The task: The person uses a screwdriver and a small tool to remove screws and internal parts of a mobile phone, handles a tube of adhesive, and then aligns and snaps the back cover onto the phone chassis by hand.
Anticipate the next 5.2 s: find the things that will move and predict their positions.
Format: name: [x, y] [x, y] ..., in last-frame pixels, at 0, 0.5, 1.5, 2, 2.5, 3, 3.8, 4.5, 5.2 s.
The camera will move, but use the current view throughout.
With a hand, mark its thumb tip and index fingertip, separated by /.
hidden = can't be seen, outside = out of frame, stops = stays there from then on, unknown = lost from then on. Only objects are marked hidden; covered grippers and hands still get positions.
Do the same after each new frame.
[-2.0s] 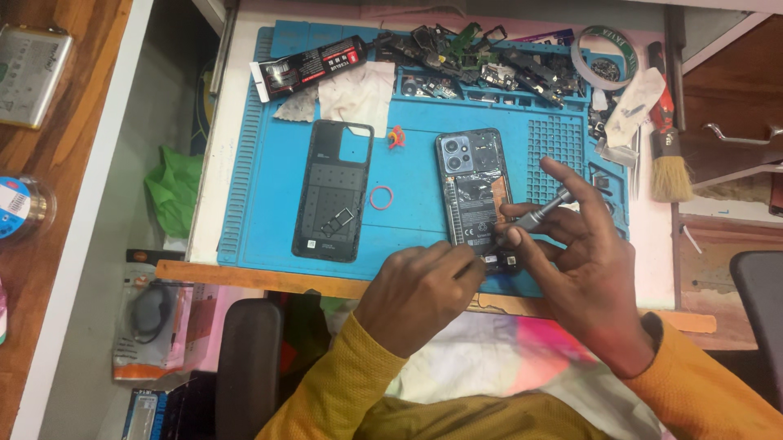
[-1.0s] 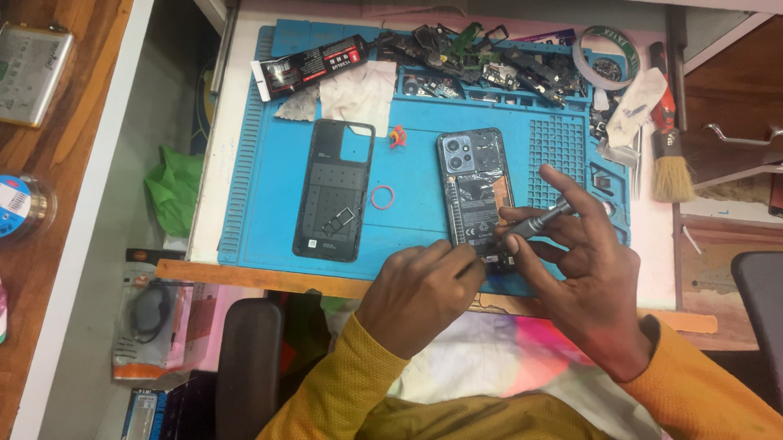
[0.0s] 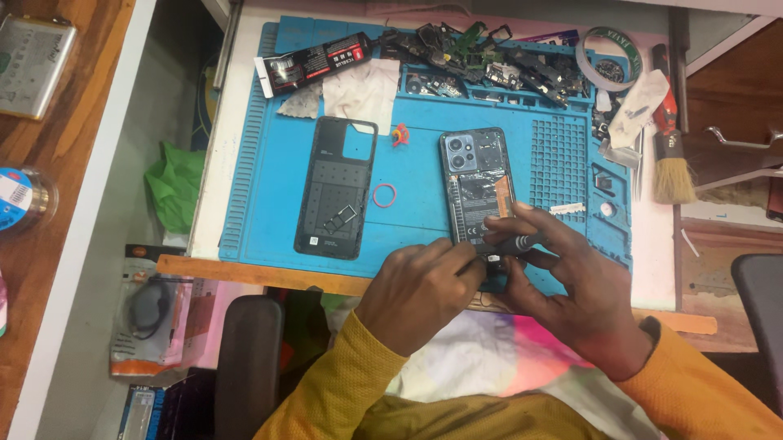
silver precision screwdriver: [511, 246] [506, 250] [513, 250] [530, 253] hidden hidden [533, 249] [535, 239] [537, 229]
left hand: [465, 277]/[464, 275] [465, 278]/[464, 278] [462, 276]/[455, 283] [459, 278]/[454, 283] [447, 272]/[447, 276] [443, 268]/[444, 269] [447, 269]/[444, 271] [449, 274]/[452, 267] [470, 275]/[473, 264]
right hand: [504, 267]/[519, 206] [518, 267]/[509, 236] [539, 275]/[505, 242] [527, 281]/[503, 252] [527, 277]/[502, 252] [541, 268]/[503, 250] [522, 281]/[497, 244] [525, 272]/[504, 239] [526, 250]/[561, 172]

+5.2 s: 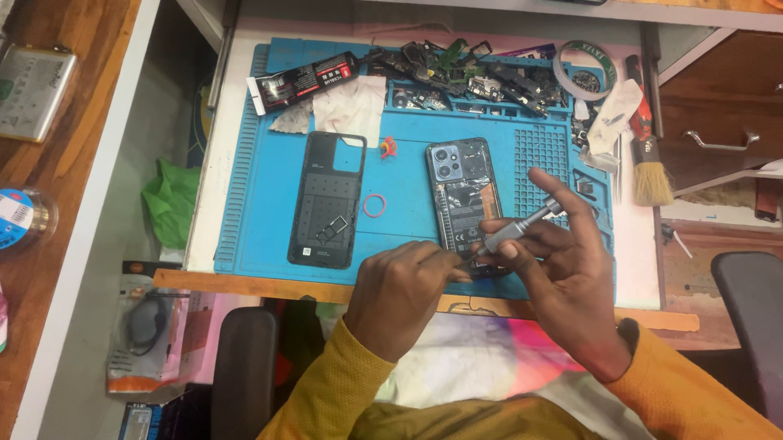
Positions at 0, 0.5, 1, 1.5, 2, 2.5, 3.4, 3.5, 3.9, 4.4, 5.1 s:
silver precision screwdriver: [516, 229] [515, 232] [514, 232] [522, 228] [518, 229] [518, 231] [517, 232] [517, 233] [510, 262] [521, 260] hidden
left hand: [456, 274]/[458, 263] [459, 274]/[455, 267] [457, 273]/[455, 268] [438, 269]/[438, 266] [435, 266]/[438, 264] [440, 264]/[434, 262] [438, 265]/[431, 263] [438, 265]/[432, 263] [431, 265]/[431, 263] [433, 260]/[421, 263] [431, 264]/[427, 264]
right hand: [507, 248]/[536, 175] [506, 250]/[537, 178] [507, 249]/[538, 178] [515, 245]/[537, 175] [515, 249]/[525, 180] [515, 251]/[523, 182] [515, 253]/[522, 183] [517, 254]/[523, 183] [484, 301]/[481, 248] [505, 291]/[486, 250] [489, 305]/[477, 269]

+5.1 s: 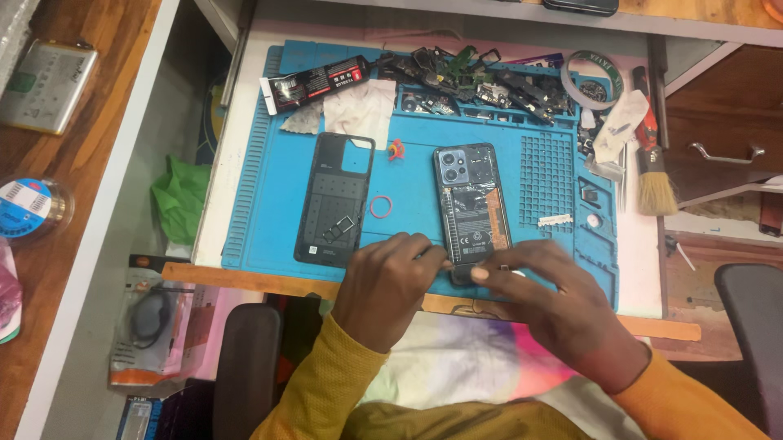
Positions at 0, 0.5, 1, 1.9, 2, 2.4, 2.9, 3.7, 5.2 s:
silver precision screwdriver: hidden hidden hidden [522, 239] [523, 239] [516, 230] [506, 236] [502, 242] [483, 271]
left hand: [439, 265]/[435, 265] [438, 266]/[438, 262] [451, 273]/[441, 273] [473, 284]/[460, 274] [470, 283]/[459, 273] [437, 262]/[434, 260] [430, 263]/[429, 262] [430, 274]/[435, 271] [432, 274]/[434, 271]
right hand: [495, 307]/[484, 271] [492, 312]/[486, 274] [501, 290]/[498, 244] [510, 260]/[543, 184] [510, 261]/[544, 185] [505, 254]/[542, 179] [498, 255]/[524, 182] [482, 263]/[515, 193] [498, 278]/[490, 243]

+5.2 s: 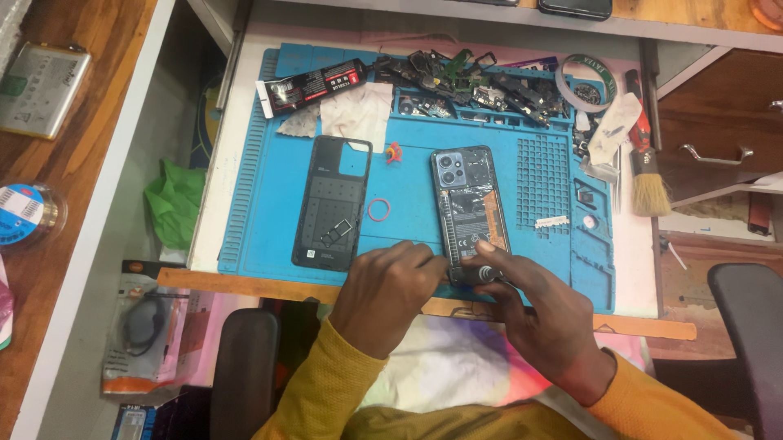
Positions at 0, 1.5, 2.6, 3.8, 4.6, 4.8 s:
left hand: [428, 277]/[431, 275] [431, 286]/[437, 282] [425, 271]/[421, 275] [413, 254]/[421, 251] [423, 255]/[425, 253] [439, 266]/[421, 269]
right hand: [494, 280]/[486, 246] [494, 281]/[503, 226] [500, 296]/[464, 276] [501, 289]/[462, 274] [504, 296]/[461, 274] [481, 296]/[475, 261]

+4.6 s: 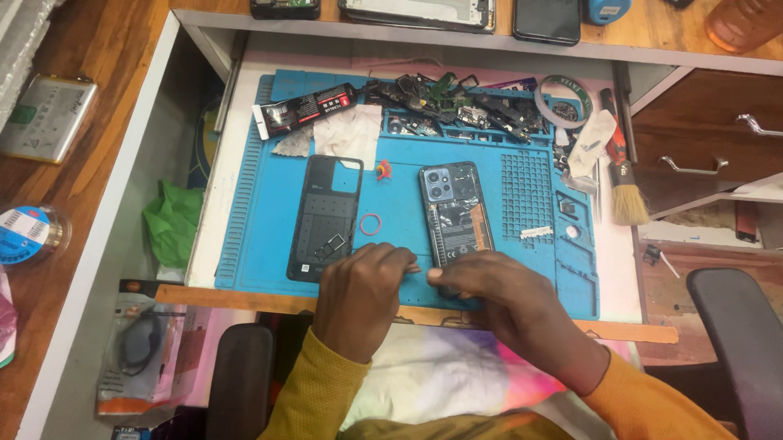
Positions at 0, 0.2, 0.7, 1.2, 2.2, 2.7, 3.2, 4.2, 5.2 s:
silver precision screwdriver: hidden [461, 280] hidden hidden [477, 247] [475, 254] [452, 265] hidden hidden
phone back cover: [325, 219] [325, 219] [325, 219] [325, 219] [325, 219] [325, 219] [325, 219] [323, 212] [339, 205]
left hand: [406, 264]/[408, 262] [422, 274]/[405, 277] [421, 273]/[405, 276] [413, 271]/[408, 275] [441, 285]/[431, 282] [437, 290]/[431, 243] [422, 276]/[423, 254] [358, 253]/[280, 205] [369, 241]/[320, 203]
right hand: [483, 299]/[440, 279] [461, 300]/[452, 267] [470, 304]/[445, 277] [459, 297]/[437, 271] [473, 265]/[503, 198] [477, 268]/[502, 208] [470, 278]/[471, 227] [474, 290]/[444, 249] [479, 294]/[437, 259]

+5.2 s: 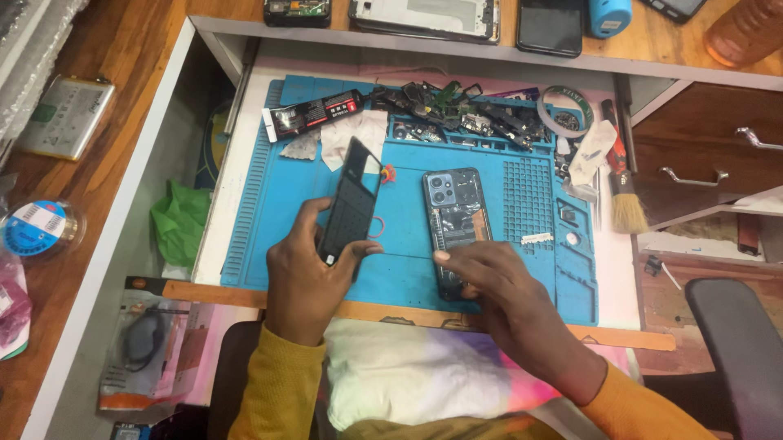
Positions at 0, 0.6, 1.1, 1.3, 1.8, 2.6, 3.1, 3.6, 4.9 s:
silver precision screwdriver: hidden hidden [593, 254] [649, 241] [663, 244] stops
phone back cover: [351, 208] [357, 202] [373, 220] [350, 204] [334, 189] [497, 228] [478, 235] [474, 236] [469, 239]
left hand: [379, 243]/[334, 205] [353, 222]/[348, 197] [368, 242]/[360, 254] [356, 232]/[333, 246] [336, 218]/[311, 202] [553, 278]/[483, 203] [456, 244]/[440, 210] [454, 244]/[439, 215] [464, 263]/[438, 204]
right hand: [485, 298]/[446, 262] [454, 297]/[442, 262] [579, 244]/[585, 197] [614, 249]/[636, 211] [664, 205]/[677, 191] [524, 236]/[509, 217] [502, 238]/[501, 205] [496, 238]/[499, 209] [471, 192]/[479, 171]

